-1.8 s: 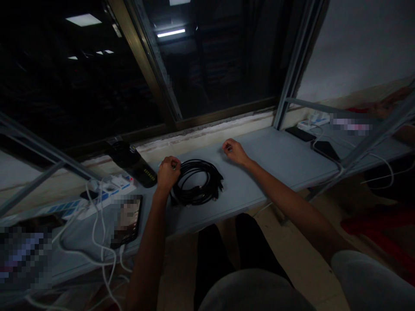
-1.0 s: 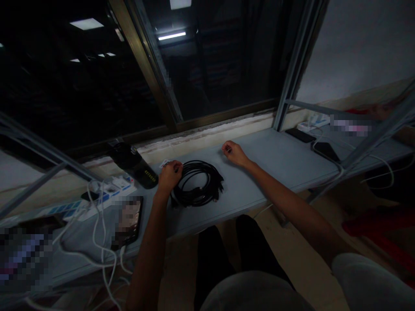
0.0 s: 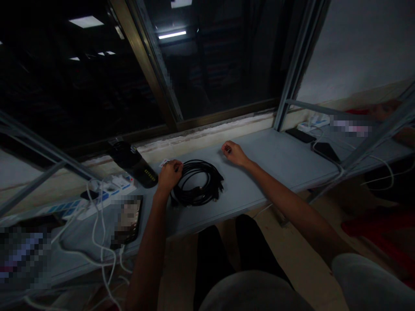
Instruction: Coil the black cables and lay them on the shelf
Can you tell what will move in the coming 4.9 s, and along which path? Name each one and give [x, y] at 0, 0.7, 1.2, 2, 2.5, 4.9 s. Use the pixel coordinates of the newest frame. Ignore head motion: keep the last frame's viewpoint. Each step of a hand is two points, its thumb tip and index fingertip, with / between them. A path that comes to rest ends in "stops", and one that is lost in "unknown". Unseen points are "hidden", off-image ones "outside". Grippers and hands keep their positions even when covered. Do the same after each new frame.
black cable: hidden hidden hidden [196, 162] [213, 167] hidden
left hand: [181, 166]/[182, 166] [181, 166]/[182, 166] [181, 166]/[183, 166] [183, 164]/[183, 163] [194, 145]/[195, 146] unknown
right hand: [222, 152]/[223, 151] [222, 152]/[223, 152] [223, 152]/[223, 152] [221, 152]/[222, 151] [189, 139]/[195, 147] unknown

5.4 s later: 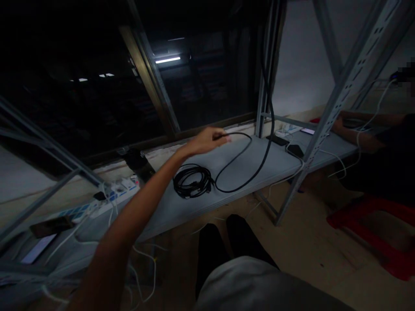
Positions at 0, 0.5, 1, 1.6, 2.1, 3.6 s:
black cable: [250, 180] [277, 173] [245, 158] [262, 186] [255, 189] [239, 155]
left hand: [233, 136]/[225, 144] [257, 203]/[245, 206] [216, 152]/[219, 158] [245, 174]/[242, 174] [224, 181]/[225, 186] [231, 160]/[225, 159]

